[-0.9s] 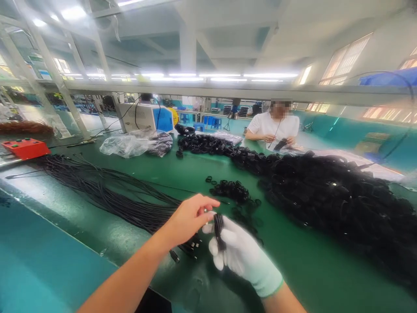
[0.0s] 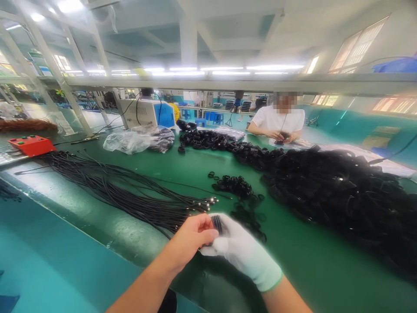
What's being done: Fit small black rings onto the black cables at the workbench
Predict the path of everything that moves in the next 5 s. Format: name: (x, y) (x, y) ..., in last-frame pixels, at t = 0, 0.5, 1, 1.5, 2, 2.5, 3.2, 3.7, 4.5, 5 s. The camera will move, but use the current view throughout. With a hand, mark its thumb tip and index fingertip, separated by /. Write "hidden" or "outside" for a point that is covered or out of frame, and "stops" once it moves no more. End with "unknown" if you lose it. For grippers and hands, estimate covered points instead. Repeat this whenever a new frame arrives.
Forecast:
black cable: (217, 226) (213, 226) (230, 226) (284, 202) (286, 221) (285, 224) (256, 173) hidden hidden hidden
black cable: hidden hidden hidden hidden hidden hidden hidden (142, 188) (143, 185) (159, 173)
left hand: (219, 234)/(215, 235) (202, 224)/(215, 216) (210, 202)/(210, 200) (198, 217)/(197, 217) (206, 226)/(204, 226) (205, 233)/(204, 237) (194, 227)/(197, 233) (143, 192)/(143, 190) (147, 187)/(146, 183) (160, 178)/(160, 174)
right hand: (213, 244)/(207, 222) (211, 244)/(206, 222) (240, 219)/(216, 216) (278, 208)/(284, 188) (302, 233)/(297, 217) (296, 234)/(292, 223) (256, 178)/(262, 174) unknown

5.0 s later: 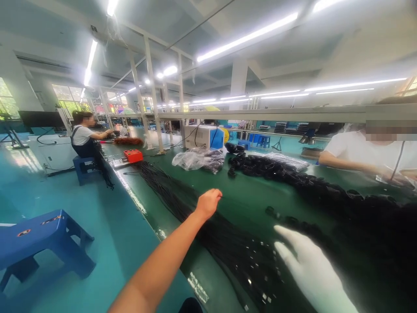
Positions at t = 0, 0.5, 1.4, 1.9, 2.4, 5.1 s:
black cable: (220, 196) (229, 204) (213, 186) (225, 196) (257, 213) outside
left hand: (221, 200)/(221, 196) (231, 209)/(230, 204) (214, 188)/(213, 184) (236, 195)/(234, 189) (201, 168)/(204, 167) unknown
right hand: (280, 244)/(277, 229) (281, 234)/(281, 219) (277, 227)/(280, 209) unknown

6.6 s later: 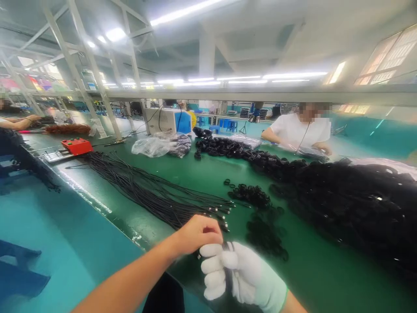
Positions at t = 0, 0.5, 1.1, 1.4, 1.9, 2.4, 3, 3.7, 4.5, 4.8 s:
black cable: (227, 270) (249, 229) (232, 258) (234, 265) (234, 253) (237, 258) (226, 264) (234, 240) (235, 241) (244, 241)
left hand: (219, 238)/(217, 245) (228, 241)/(225, 249) (229, 240)/(224, 238) (227, 241)/(225, 240) (227, 239)/(230, 238) (229, 250)/(236, 248) (224, 255)/(240, 254) (225, 230)/(239, 235) (230, 233)/(229, 231) (230, 227)/(230, 224)
right hand: (225, 261)/(213, 254) (253, 211)/(244, 203) (227, 250)/(213, 248) (230, 250)/(218, 255) (230, 254)/(216, 262) (236, 276)/(231, 295) (210, 280)/(211, 294) (226, 259)/(216, 229) (224, 248)/(222, 248) (240, 235)/(236, 234)

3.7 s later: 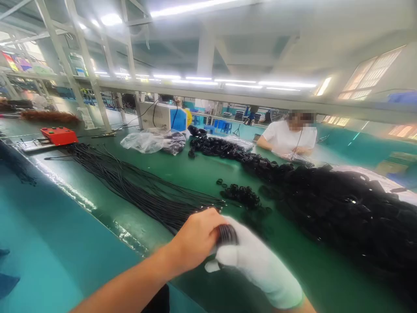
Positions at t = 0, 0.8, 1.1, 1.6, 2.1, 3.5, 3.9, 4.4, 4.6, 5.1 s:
black cable: (226, 237) (226, 238) (235, 238) (273, 220) (266, 220) (230, 236) (232, 232) (244, 234) (239, 236) (227, 230)
small black ring: hidden hidden hidden hidden (234, 213) (226, 231) (229, 231) hidden hidden hidden
left hand: (218, 227)/(231, 232) (222, 231)/(221, 229) (222, 225)/(222, 222) (235, 221)/(238, 224) (237, 213)/(234, 215) (228, 252)/(236, 226) (221, 238)/(220, 248) (231, 216)/(234, 213) (233, 226)/(244, 222) (230, 221)/(234, 216)
right hand: (219, 255)/(209, 226) (216, 244)/(214, 244) (232, 232)/(227, 231) (270, 209)/(264, 208) (257, 211)/(256, 208) (220, 249)/(218, 223) (225, 247)/(222, 227) (241, 245)/(229, 221) (241, 243)/(223, 232) (234, 224)/(220, 222)

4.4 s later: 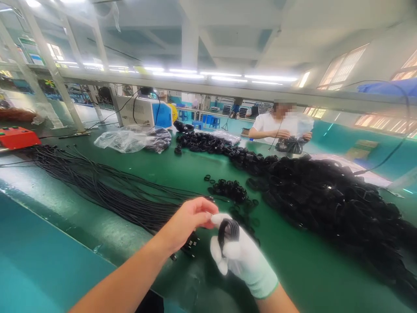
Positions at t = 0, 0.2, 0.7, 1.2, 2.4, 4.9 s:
black cable: (229, 234) (223, 236) (212, 231) (209, 227) (229, 224) hidden
left hand: (214, 216)/(218, 212) (217, 226)/(229, 221) (214, 222)/(219, 215) (212, 233)/(207, 235) (198, 206)/(197, 205) (176, 151)/(178, 153)
right hand: (225, 247)/(213, 221) (225, 245)/(208, 234) (218, 224)/(204, 223) (208, 242)/(203, 222) (237, 217)/(222, 213) unknown

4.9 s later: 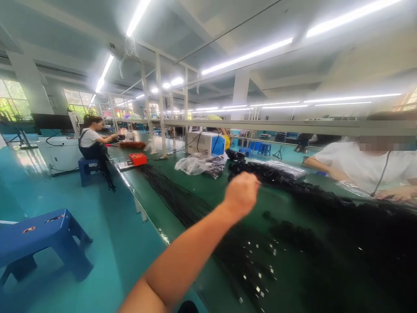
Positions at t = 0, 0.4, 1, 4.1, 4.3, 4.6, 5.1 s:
black cable: (259, 184) (273, 221) (293, 288) outside (309, 293) (301, 290) (298, 288)
left hand: (249, 182)/(250, 184) (198, 171)/(199, 174) (287, 268)/(279, 271) (278, 265)/(278, 272) (264, 262)/(265, 271) (286, 295)/(282, 295) (259, 267)/(262, 281)

